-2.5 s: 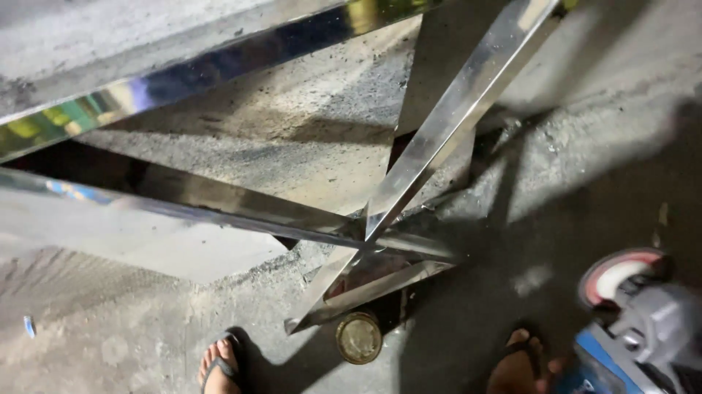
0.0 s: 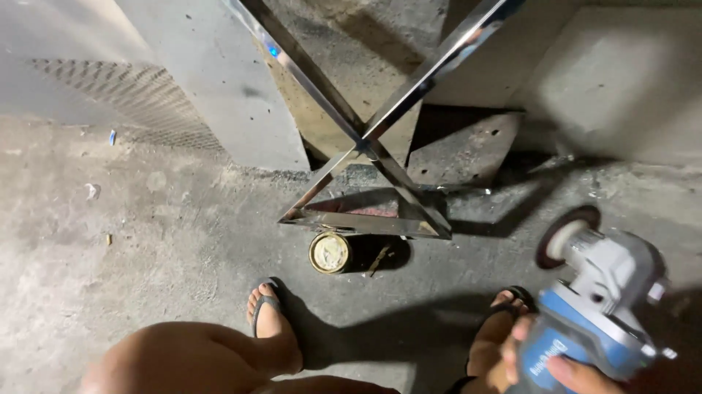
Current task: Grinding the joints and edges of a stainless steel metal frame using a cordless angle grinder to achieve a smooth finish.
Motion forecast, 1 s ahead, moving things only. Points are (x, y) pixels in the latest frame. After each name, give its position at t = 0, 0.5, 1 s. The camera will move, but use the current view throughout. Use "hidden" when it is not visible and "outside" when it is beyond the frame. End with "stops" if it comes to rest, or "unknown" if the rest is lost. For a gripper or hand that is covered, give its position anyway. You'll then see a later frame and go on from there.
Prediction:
blue and gray cordless angle grinder: hidden (622, 274) (552, 277)

